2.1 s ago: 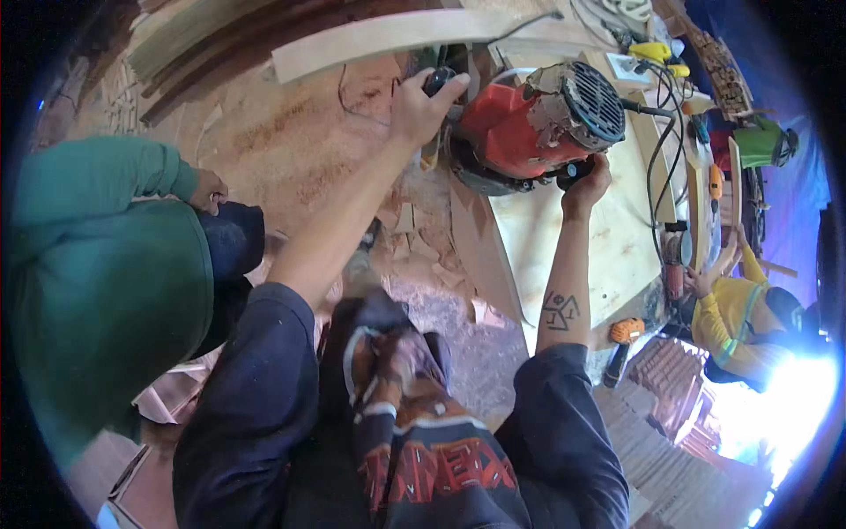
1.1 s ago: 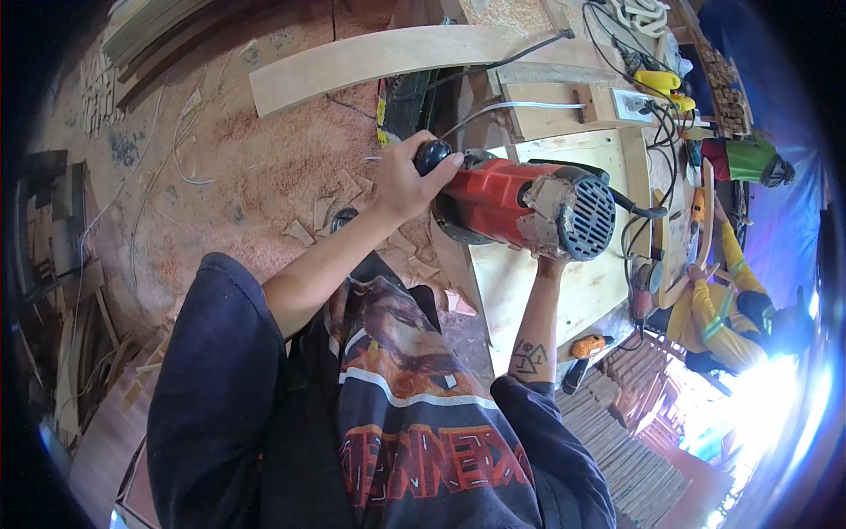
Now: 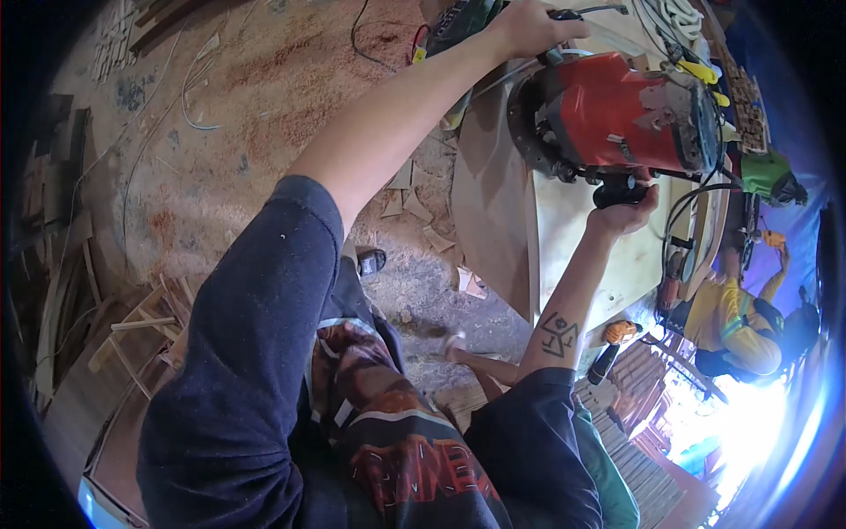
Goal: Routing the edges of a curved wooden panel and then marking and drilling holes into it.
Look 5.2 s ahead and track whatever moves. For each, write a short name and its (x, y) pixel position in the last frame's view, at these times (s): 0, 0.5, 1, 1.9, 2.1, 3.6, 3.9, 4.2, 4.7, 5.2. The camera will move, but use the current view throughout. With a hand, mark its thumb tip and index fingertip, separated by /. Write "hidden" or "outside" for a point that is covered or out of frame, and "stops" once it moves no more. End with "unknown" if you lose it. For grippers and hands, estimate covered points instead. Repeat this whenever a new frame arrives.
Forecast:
red plunge router: (611, 119) (615, 119) (613, 116) (610, 116) (609, 115) (604, 105) (600, 104) (600, 103) (597, 101) (593, 101)
left hand: (586, 11)/(569, 21) (598, 16)/(576, 22) (594, 10)/(576, 22) (586, 7)/(567, 17) (585, 6)/(566, 18) (556, 3)/(543, 11) outside/(534, 9) outside/(534, 14) outside/(529, 8) (543, 7)/(528, 23)
right hand: (657, 191)/(635, 171) (659, 198)/(639, 182) (657, 187)/(638, 180) (656, 187)/(635, 181) (656, 184)/(635, 178) (657, 157)/(641, 145) (659, 155)/(638, 147) (659, 153)/(638, 144) (659, 146)/(636, 140) (658, 138)/(637, 132)

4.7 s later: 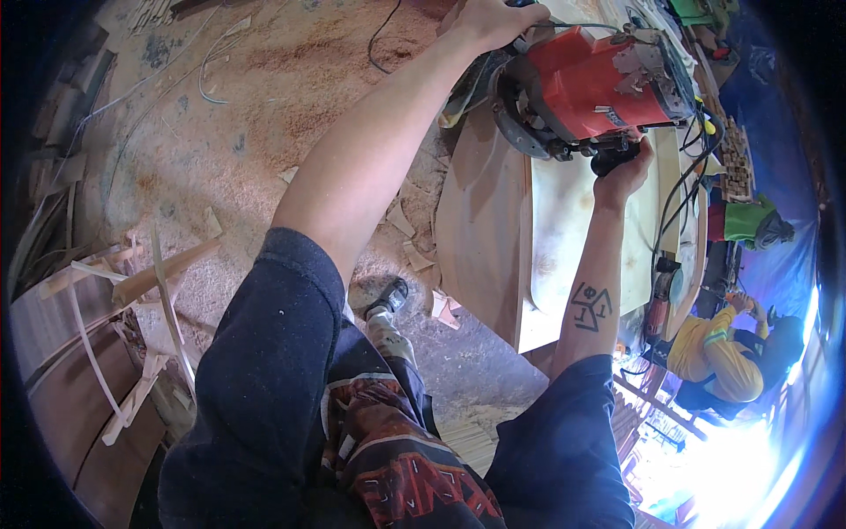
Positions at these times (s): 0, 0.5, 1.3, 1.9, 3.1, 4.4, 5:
red plunge router: (591, 89) (588, 87) (582, 83) (575, 75) (566, 69) (602, 166) (588, 110)
left hand: outside/(537, 3) outside/(535, 10) outside outside (498, 24)/(469, 32) (530, 134)/(495, 134) (539, 47)/(513, 43)
right hand: (648, 140)/(627, 135) (647, 133)/(627, 129) (643, 121)/(625, 115) (638, 111)/(619, 107) (628, 91)/(613, 88) (647, 160)/(636, 136) (650, 156)/(643, 134)

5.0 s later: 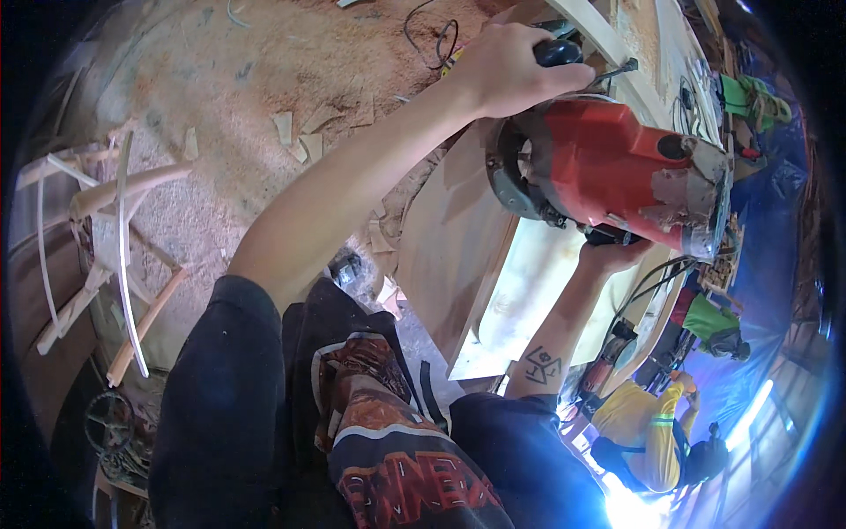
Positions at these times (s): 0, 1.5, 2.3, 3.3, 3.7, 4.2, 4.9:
red plunge router: (608, 165) (620, 153) (554, 80) (585, 153) (578, 165) (573, 182) (561, 219)
left hand: (589, 85)/(561, 68) (583, 44)/(559, 53) outside (534, 43)/(509, 65) (516, 62)/(496, 78) (503, 82)/(489, 97) (491, 161)/(471, 164)
right hand: (649, 232)/(651, 206) (660, 227)/(647, 206) (633, 169)/(618, 160) (648, 184)/(634, 171) (641, 191)/(625, 178) (645, 204)/(619, 199) (641, 228)/(613, 218)

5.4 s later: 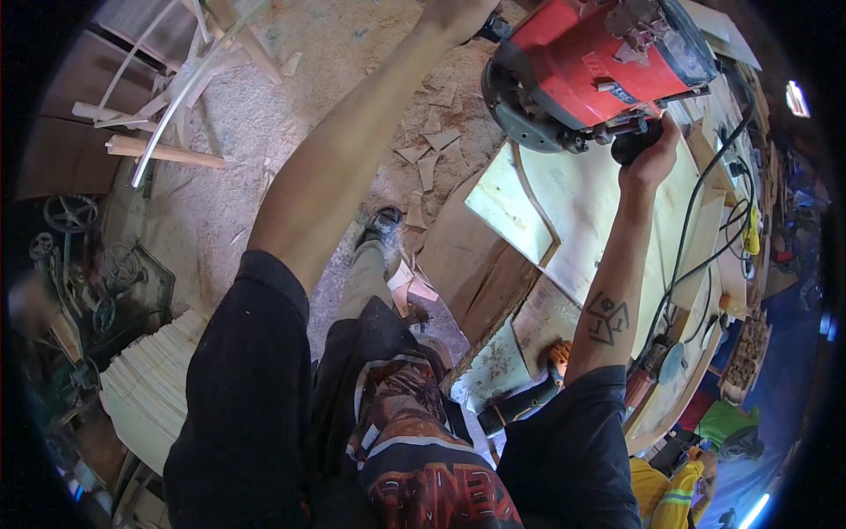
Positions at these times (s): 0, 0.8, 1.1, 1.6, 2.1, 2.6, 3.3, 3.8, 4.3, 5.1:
red plunge router: (591, 66) (580, 77) (580, 73) (583, 83) (576, 79) (575, 78) (547, 81) (551, 87) (561, 73) (556, 69)
left hand: outside outside outside outside/(474, 0) outside/(459, 6) outside/(444, 10) outside/(439, 9) (427, 15)/(430, 43) (432, 6)/(428, 38) (425, 27)/(409, 57)
right hand: (671, 116)/(645, 114) (658, 117)/(640, 116) (661, 116)/(638, 118) (664, 120)/(646, 114) (660, 108)/(639, 100) (657, 99)/(635, 88) (643, 84)/(621, 93) (640, 88)/(618, 95) (642, 75)/(621, 72) (632, 57)/(610, 46)

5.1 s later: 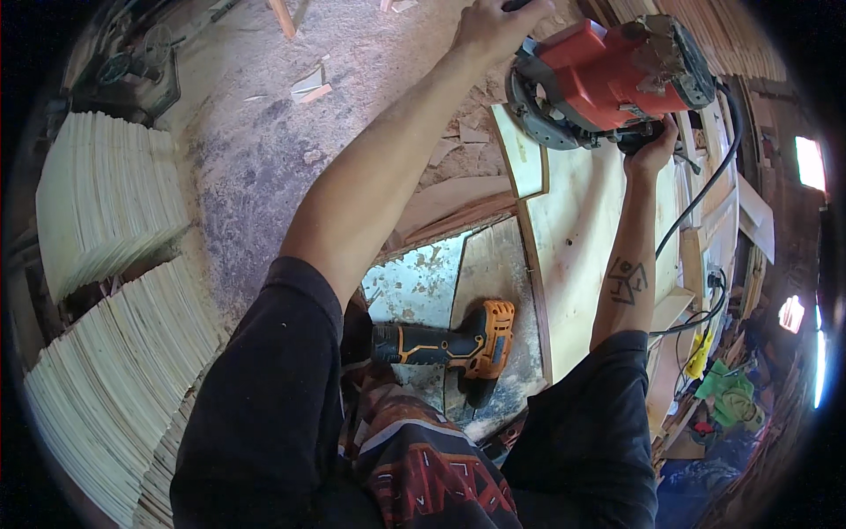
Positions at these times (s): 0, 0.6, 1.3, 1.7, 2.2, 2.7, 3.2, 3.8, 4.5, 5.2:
red plunge router: (608, 79) (605, 79) (603, 83) (602, 85) (602, 92) (603, 93) (608, 83) (612, 81) (605, 92) (604, 98)
left hand: outside/(521, 4) outside/(524, 13) (544, 10)/(514, 25) (548, 22)/(516, 34) (552, 34)/(514, 35) outside/(519, 16) outside outside outside/(548, 1) outside/(530, 11)
right hand: (668, 117)/(655, 104) (670, 106)/(654, 89) (667, 96)/(653, 77) (668, 91)/(651, 75) (669, 92)/(652, 72) (673, 119)/(660, 96) (675, 140)/(662, 120) (676, 145)/(653, 138) (669, 151)/(653, 133) (672, 144)/(654, 129)

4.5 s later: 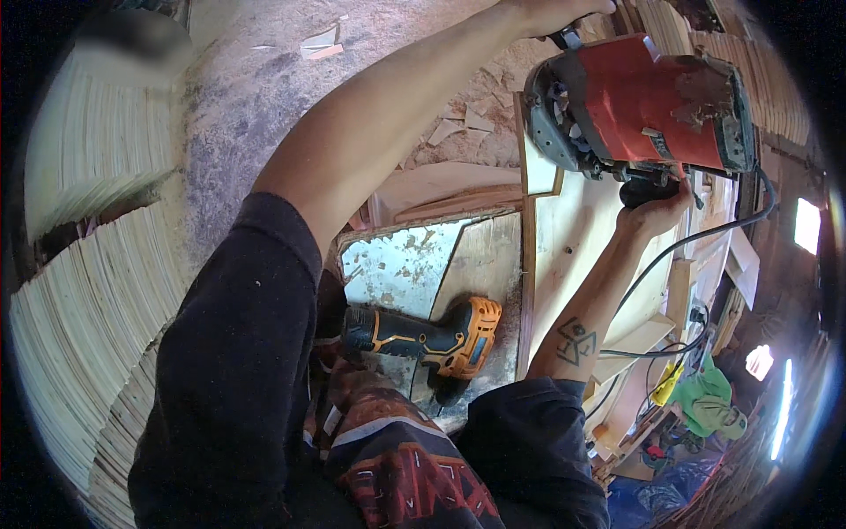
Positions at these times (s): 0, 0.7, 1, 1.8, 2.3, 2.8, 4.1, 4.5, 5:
red plunge router: (637, 108) (634, 114) (635, 121) (635, 141) (636, 111) (633, 126) (627, 139) (628, 143) (627, 149)
left hand: outside/(602, 5) outside/(581, 9) (609, 11)/(571, 17) (590, 85)/(548, 80) outside/(586, 6) (601, 8)/(572, 20) (604, 32)/(560, 44) (596, 49)/(558, 60) (591, 95)/(549, 81)
right hand: (685, 182)/(672, 160) (689, 175)/(674, 157) (689, 167)/(677, 143) (682, 155)/(682, 133) (689, 178)/(679, 154) (686, 183)/(674, 163) (683, 182)/(673, 162) (685, 175)/(676, 153) (689, 162)/(678, 136)

